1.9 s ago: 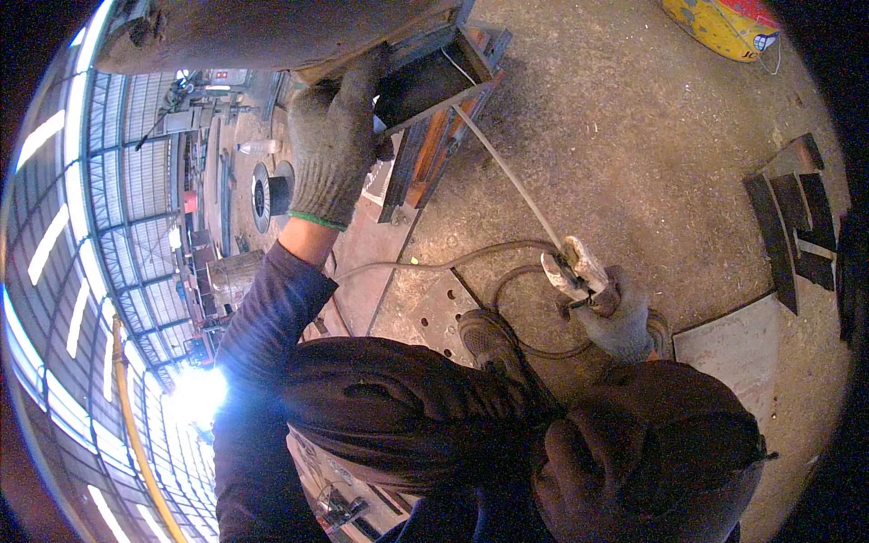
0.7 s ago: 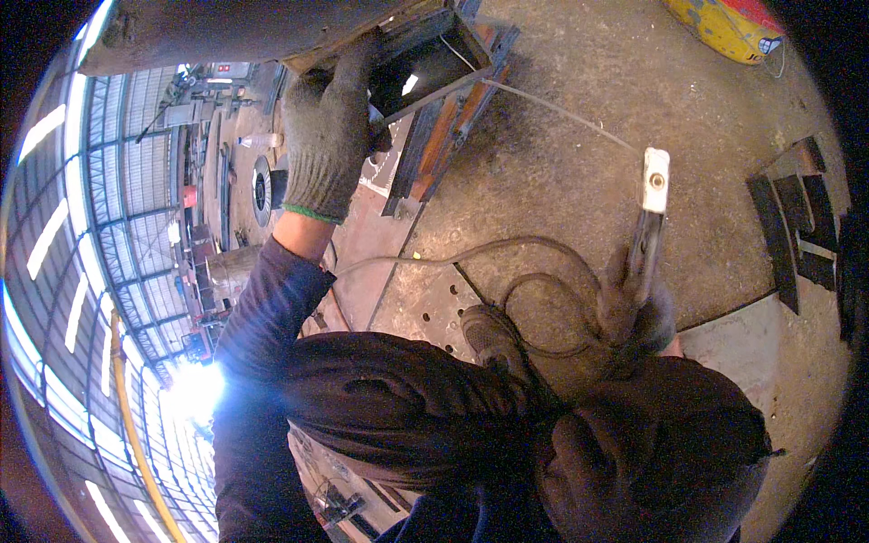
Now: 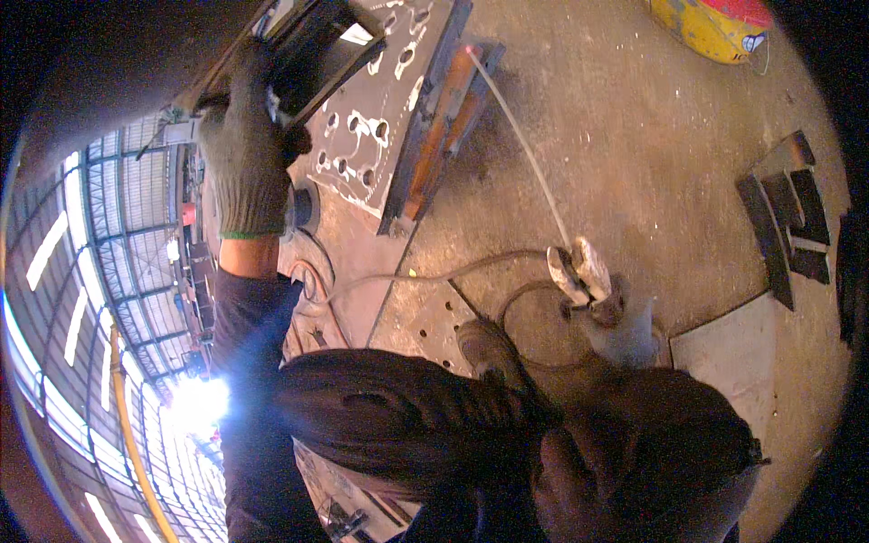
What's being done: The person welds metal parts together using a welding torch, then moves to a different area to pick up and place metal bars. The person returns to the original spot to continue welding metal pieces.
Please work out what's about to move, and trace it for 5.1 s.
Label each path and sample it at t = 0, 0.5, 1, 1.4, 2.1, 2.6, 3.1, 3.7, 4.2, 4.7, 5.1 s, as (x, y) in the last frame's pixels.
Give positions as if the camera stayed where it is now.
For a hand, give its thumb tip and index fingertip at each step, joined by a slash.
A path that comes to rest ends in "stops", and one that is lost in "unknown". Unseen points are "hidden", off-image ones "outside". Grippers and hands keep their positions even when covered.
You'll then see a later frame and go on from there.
dark welding face shield: (143, 65) (69, 171) (80, 153) (154, 77) (338, 39) (346, 38) (196, 68) (296, 48) (313, 50) (315, 56) (232, 64)
welding electrode holder with rod: (584, 278) (594, 273) (587, 280) (564, 291) (577, 291) (583, 289) (564, 296) (558, 295) stops
left hand: (281, 103)/(243, 63) (122, 157)/(157, 155) (143, 139)/(176, 132) (295, 86)/(267, 69) (364, 59)/(377, 69) (371, 61)/(383, 75) (299, 53)/(321, 70) (354, 63)/(364, 79) (384, 91)/(390, 91) (386, 112)/(387, 76) (348, 109)/(330, 57)

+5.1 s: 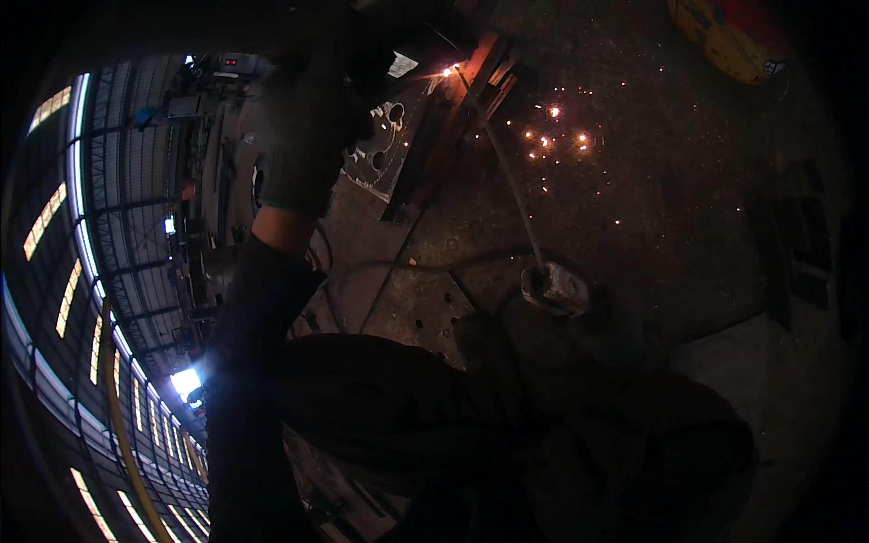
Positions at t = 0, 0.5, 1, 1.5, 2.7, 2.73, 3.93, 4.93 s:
dark welding face shield: (244, 24) (296, 23) (345, 18) (206, 31) (96, 294) (92, 288) (154, 147) (217, 100)
welding electrode holder with rod: (561, 292) (556, 292) (560, 289) (618, 267) hidden hidden outside outside
left hand: (363, 80)/(349, 24) (372, 40)/(372, 54) (408, 72)/(405, 52) (340, 69)/(331, 64) (92, 301)/(118, 314) (86, 294)/(111, 309) (178, 107)/(197, 112) (252, 55)/(257, 76)
right hand: (575, 316)/(589, 288) (565, 321)/(579, 287) (571, 313)/(584, 285) (586, 288)/(600, 264) unknown

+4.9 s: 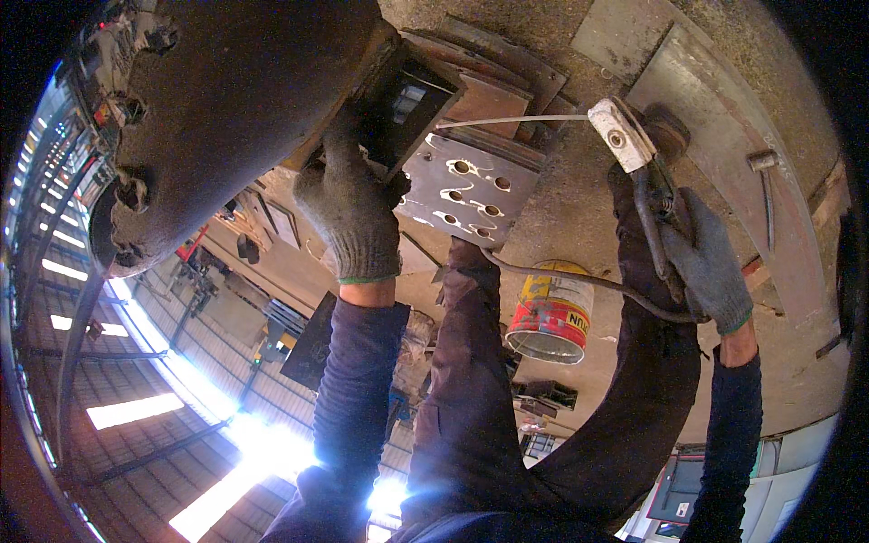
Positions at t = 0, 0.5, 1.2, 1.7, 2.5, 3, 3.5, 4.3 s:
dark welding face shield: (258, 102) (293, 107) (348, 130) (348, 133) (278, 122) (235, 131) (164, 193) (173, 208)
welding electrode holder with rod: (629, 149) (628, 150) (627, 150) (621, 157) (637, 155) (627, 178) (551, 237) (630, 234)
left hand: (373, 123)/(351, 114) (411, 143)/(371, 110) (400, 129)/(408, 141) (405, 131)/(410, 133) (383, 151)/(366, 120) (348, 124)/(341, 122) (244, 174)/(277, 161) (242, 209)/(249, 195)
right hand: (659, 227)/(666, 198) (660, 228)/(666, 196) (665, 232)/(671, 196) (662, 235)/(668, 192) (650, 249)/(665, 208) (631, 261)/(637, 230) (564, 331)/(584, 269) (589, 323)/(608, 287)

